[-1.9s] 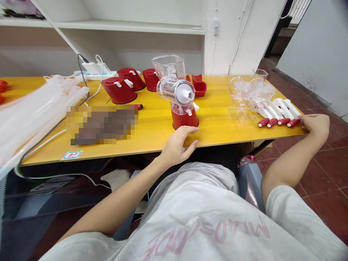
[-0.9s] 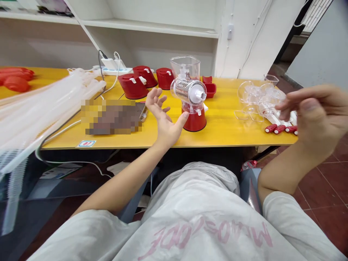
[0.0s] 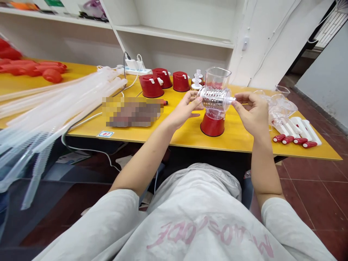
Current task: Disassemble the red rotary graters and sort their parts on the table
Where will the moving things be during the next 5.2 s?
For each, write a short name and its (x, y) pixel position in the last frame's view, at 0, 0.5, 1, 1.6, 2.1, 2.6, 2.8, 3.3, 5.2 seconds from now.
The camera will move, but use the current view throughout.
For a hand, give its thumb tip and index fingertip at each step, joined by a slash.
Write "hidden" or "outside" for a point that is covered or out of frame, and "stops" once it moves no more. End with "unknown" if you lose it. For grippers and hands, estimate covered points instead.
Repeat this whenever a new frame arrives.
metal grating drum with white ends: (214, 99) (206, 97) (178, 94) (181, 100) (187, 111) (189, 113) (189, 114) (187, 116) (192, 99)
clear plastic grater housing: (216, 91) (216, 91) (215, 93) (224, 92) (225, 92) (225, 92) (225, 92) (224, 92) (218, 94)
left hand: (204, 98)/(200, 98) (200, 93)/(194, 99) (167, 84)/(167, 89) (174, 86)/(180, 89) (191, 100)/(181, 93) (195, 107)/(184, 97) (195, 106)/(186, 101) (192, 107)/(183, 100) (225, 135)/(215, 110)
right hand: (229, 102)/(231, 98) (224, 104)/(226, 99) (208, 117)/(229, 79) (216, 112)/(234, 81) (216, 113)/(232, 81) (216, 113)/(231, 81) (217, 113)/(232, 81) (216, 113)/(232, 81) (212, 109)/(225, 91)

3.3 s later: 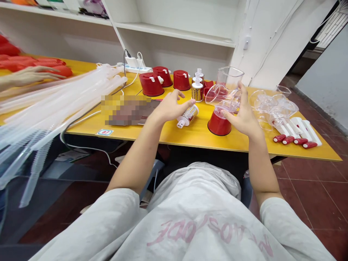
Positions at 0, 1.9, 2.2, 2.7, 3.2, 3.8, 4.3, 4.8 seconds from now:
metal grating drum with white ends: (188, 115) (195, 96) stops
clear plastic grater housing: (226, 91) (219, 93) (220, 93) (219, 92) (220, 93) (222, 92) (220, 93) (234, 85)
red grater base: (220, 123) (217, 125) (217, 126) (217, 125) (217, 126) (216, 126) (216, 126) (208, 119)
left hand: (193, 106)/(184, 99) (226, 134)/(216, 109) (224, 131)/(217, 113) (225, 132)/(216, 112) (222, 125)/(216, 109) (226, 124)/(217, 110) (226, 125)/(217, 110) (216, 122)/(207, 104)
right hand: (217, 112)/(233, 80) (213, 108)/(227, 91) (213, 110)/(225, 92) (212, 109)/(227, 93) (227, 100)/(228, 99) (212, 111)/(227, 85) (210, 113)/(226, 85) (223, 105)/(241, 69)

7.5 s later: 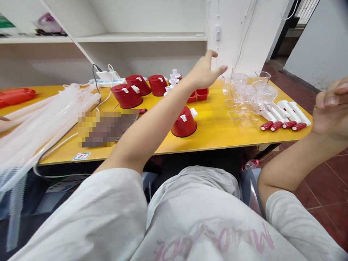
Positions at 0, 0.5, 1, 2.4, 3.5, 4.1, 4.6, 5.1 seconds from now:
red grater base: (184, 123) (182, 120) (125, 85) (150, 93) stops
left hand: (230, 71)/(224, 51) (187, 128)/(181, 98) (142, 101)/(108, 54) (135, 65)/(121, 55) (212, 152)/(216, 135) (212, 151)/(216, 136) (213, 152)/(218, 137) (215, 152)/(218, 129)

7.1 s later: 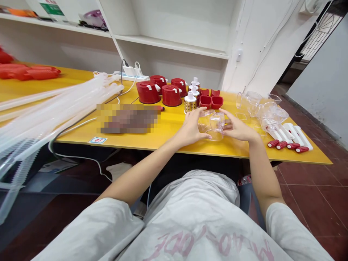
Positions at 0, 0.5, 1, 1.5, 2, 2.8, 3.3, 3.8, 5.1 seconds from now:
clear plastic grater housing: (212, 124) (209, 124) (205, 125) (205, 125) (205, 125) (205, 125) (207, 124) (193, 125) (194, 127)
red and black screwdriver: (160, 109) (160, 109) (160, 109) hidden hidden (246, 120) (248, 114) (224, 120) (223, 119)
left hand: (212, 139)/(207, 109) (205, 140)/(206, 107) (166, 113)/(163, 96) (164, 111)/(165, 108) (171, 103)/(176, 104) (239, 132)/(245, 109) (214, 128)/(212, 114) (194, 130)/(201, 114) (201, 134)/(199, 118)
right hand: (219, 134)/(217, 109) (216, 132)/(215, 110) (223, 132)/(219, 107) (221, 130)/(216, 111) (223, 129)/(217, 111) (228, 120)/(233, 113) (245, 110)/(244, 111) (225, 125)/(224, 120) (224, 125)/(224, 117)

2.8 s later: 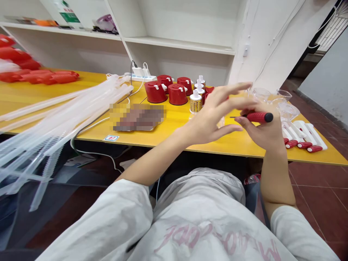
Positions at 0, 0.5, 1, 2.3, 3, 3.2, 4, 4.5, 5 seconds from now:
clear plastic grater housing: (220, 122) (212, 123) (199, 124) (199, 125) (205, 127) stops
red and black screwdriver: (252, 117) (253, 112) (229, 118) (228, 117) (235, 116) (236, 117) (235, 114) (234, 114) (236, 118)
left hand: (244, 130)/(251, 107) (219, 127)/(217, 112) (199, 128)/(206, 113) (206, 132)/(205, 116) (216, 134)/(210, 118) (217, 134)/(212, 118) (215, 129)/(210, 117) (216, 127)/(209, 120) (217, 135)/(212, 118)
right hand: (233, 118)/(238, 111) (251, 108)/(250, 109) (230, 124)/(229, 118) (230, 123)/(229, 115) (234, 109)/(238, 115) (234, 108)/(240, 115) (233, 111)/(240, 112) (232, 110)/(238, 112) (235, 113)/(240, 124)

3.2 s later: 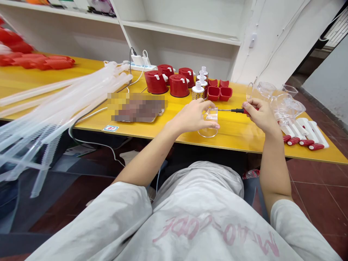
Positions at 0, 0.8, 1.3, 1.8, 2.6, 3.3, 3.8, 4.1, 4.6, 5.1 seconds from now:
left hand: (219, 128)/(214, 111) (217, 123)/(213, 110) (219, 121)/(211, 113) (219, 129)/(214, 112) (219, 129)/(214, 112) (218, 127)/(213, 112) (215, 127)/(211, 112) stops
right hand: (238, 102)/(244, 109) (237, 104)/(244, 106) (237, 104)/(242, 106) (239, 107)/(243, 118) (238, 111)/(244, 118) (238, 111)/(239, 114) (237, 112)/(236, 109) (235, 111)/(235, 108) (236, 109)/(238, 110) (237, 107)/(238, 111)

